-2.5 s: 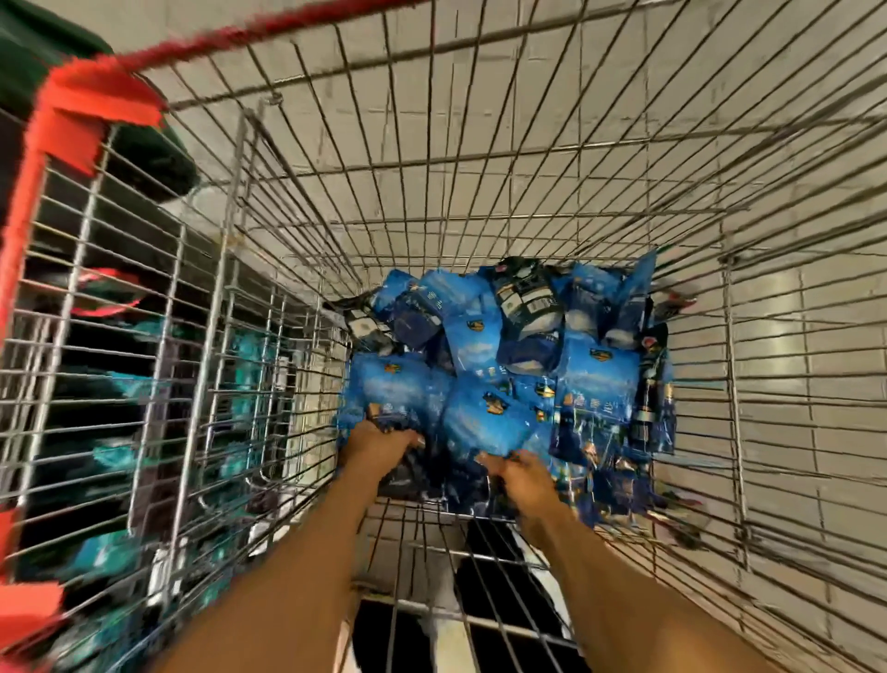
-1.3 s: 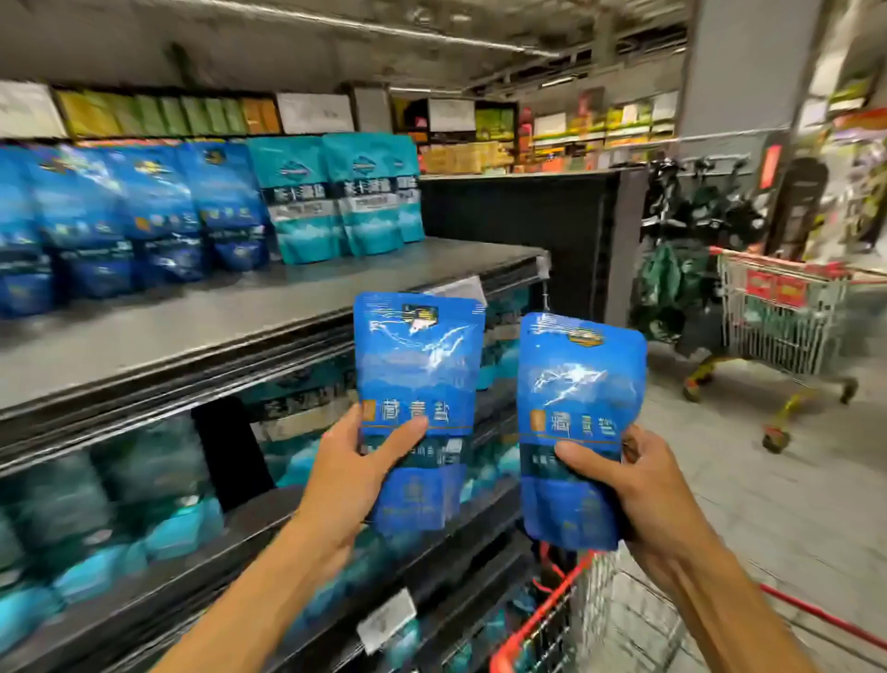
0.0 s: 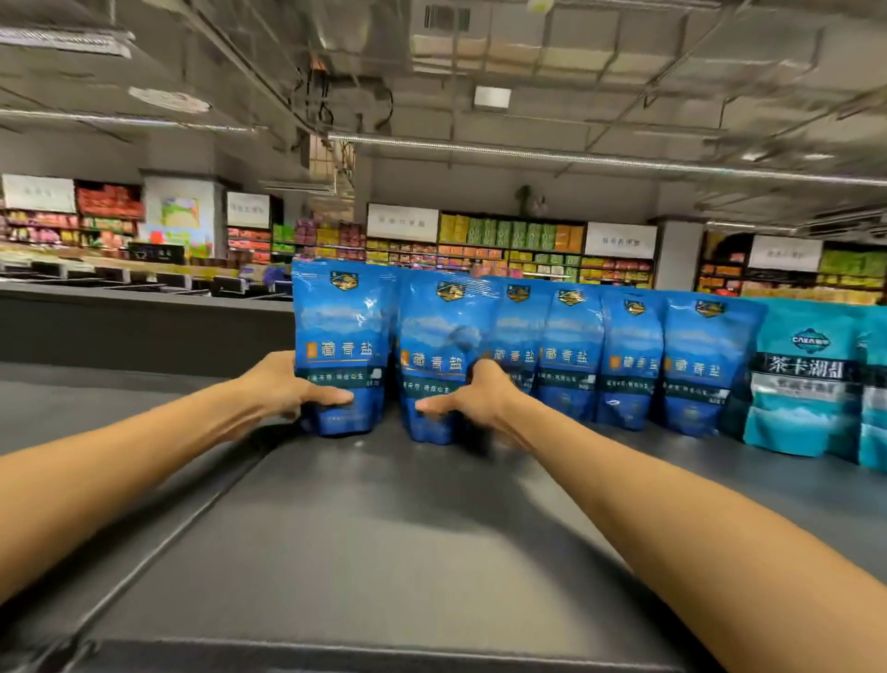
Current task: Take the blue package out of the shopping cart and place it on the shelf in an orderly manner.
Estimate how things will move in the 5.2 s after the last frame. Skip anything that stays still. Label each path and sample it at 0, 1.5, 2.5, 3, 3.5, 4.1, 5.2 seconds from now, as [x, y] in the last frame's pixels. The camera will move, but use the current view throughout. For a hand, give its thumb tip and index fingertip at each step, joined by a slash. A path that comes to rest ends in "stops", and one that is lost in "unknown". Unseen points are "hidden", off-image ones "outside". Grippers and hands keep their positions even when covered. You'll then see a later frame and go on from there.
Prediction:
left hand: [350, 400]/[347, 377] [390, 354]/[377, 344] unknown
right hand: [412, 403]/[442, 390] [591, 413]/[596, 418] unknown

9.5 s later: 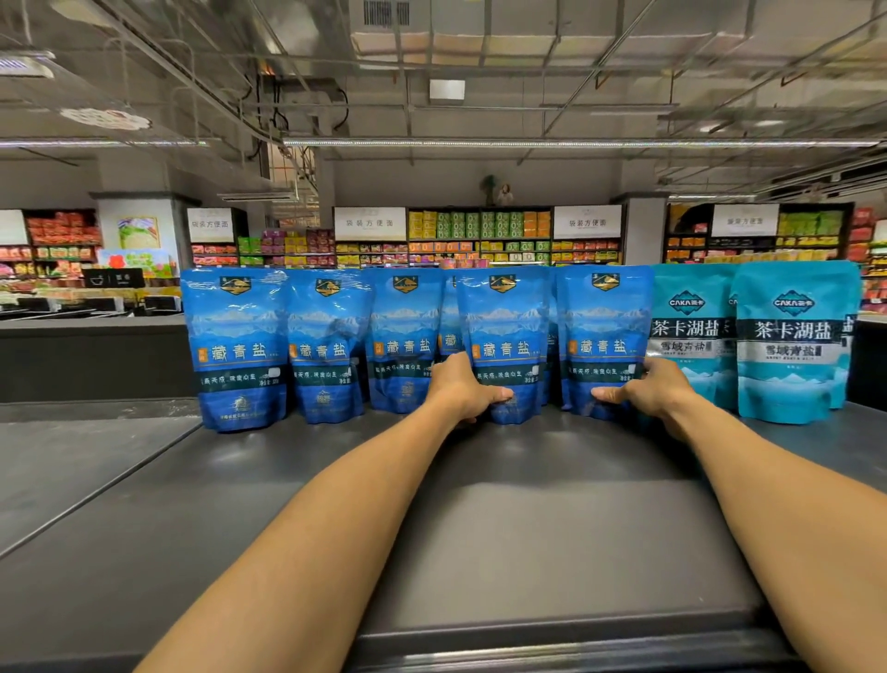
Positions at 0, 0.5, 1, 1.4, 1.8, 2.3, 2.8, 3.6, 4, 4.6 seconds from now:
blue salt pouch: [504, 344] [526, 342] [544, 342] [549, 341] [553, 342] [532, 347] [372, 256] [229, 361] [404, 349] [404, 345]
blue salt pouch: [604, 341] [610, 340] [621, 340] [622, 338] [623, 338] [605, 340] [704, 247] [400, 351] [489, 346] [481, 342]
left hand: [510, 390]/[483, 381] [531, 388]/[502, 378] [552, 386]/[522, 383] [556, 385]/[528, 381] [574, 386]/[530, 373] [553, 392]/[537, 386] [407, 315]/[400, 306] [243, 416]/[243, 393] [412, 398]/[393, 384] [418, 393]/[384, 376]
right hand: [590, 397]/[606, 379] [594, 388]/[623, 374] [602, 390]/[658, 361] [607, 391]/[645, 364] [583, 386]/[640, 372] [576, 400]/[601, 378] [647, 315]/[667, 302] [384, 409]/[426, 380] [473, 400]/[495, 387] [467, 390]/[508, 393]

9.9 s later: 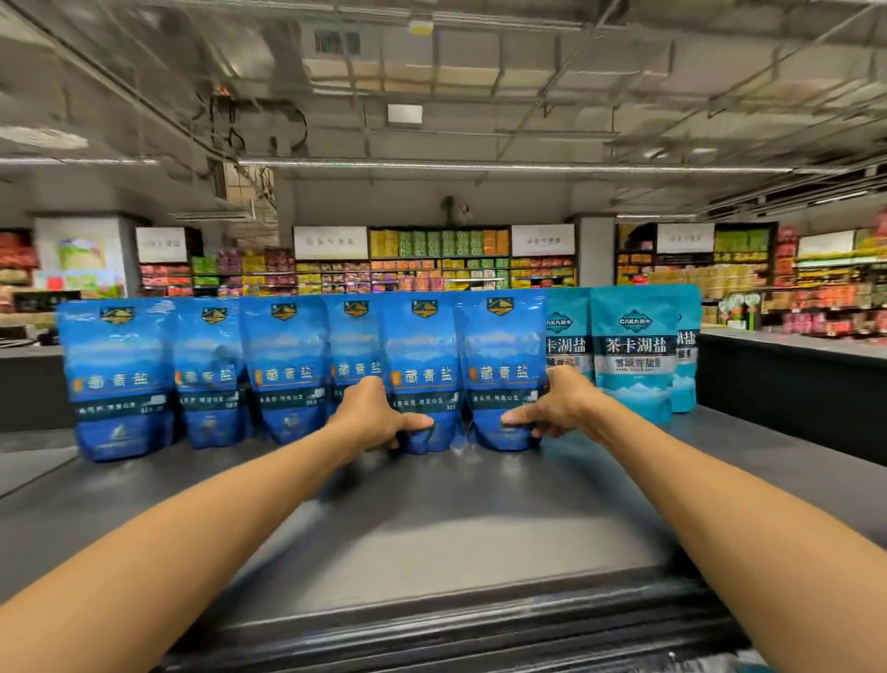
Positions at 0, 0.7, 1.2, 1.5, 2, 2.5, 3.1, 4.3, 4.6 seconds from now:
blue salt pouch: [502, 369] [484, 358] stops
left hand: [435, 421]/[395, 417] [425, 402]/[385, 394] [419, 376]/[393, 395] [555, 388]/[531, 426] unknown
right hand: [498, 423]/[517, 411] [477, 403]/[511, 386] [526, 373]/[550, 399] [659, 421]/[666, 442] unknown

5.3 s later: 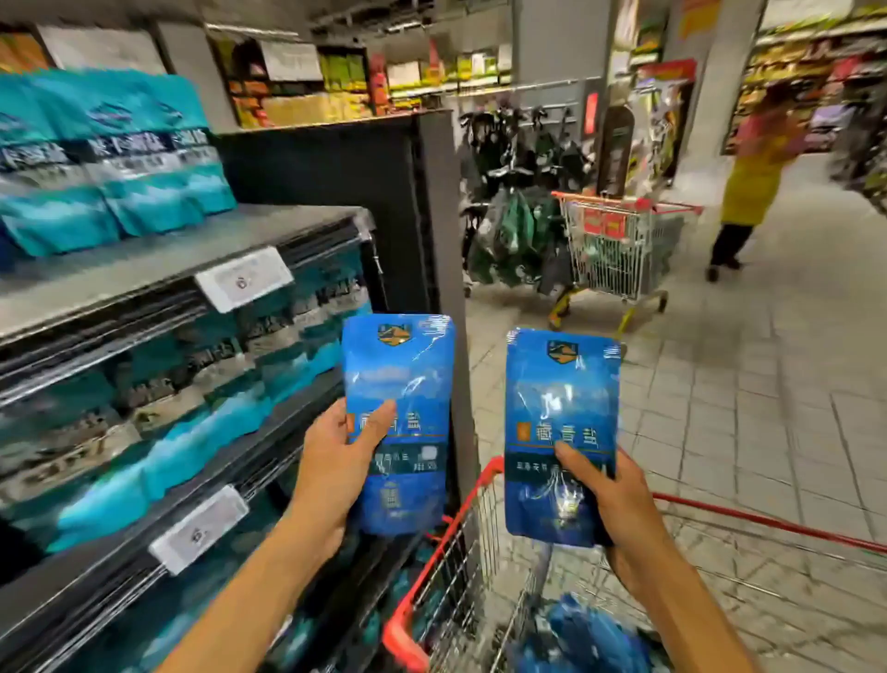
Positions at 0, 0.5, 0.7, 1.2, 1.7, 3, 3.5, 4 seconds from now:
blue salt pouch: [398, 423] outside hidden hidden hidden hidden hidden hidden
blue salt pouch: [560, 436] [123, 280] outside outside outside hidden hidden hidden
left hand: [394, 410]/[397, 401] outside unknown
right hand: [557, 456]/[552, 436] [141, 319]/[140, 291] outside outside outside outside [642, 548]/[632, 558] outside

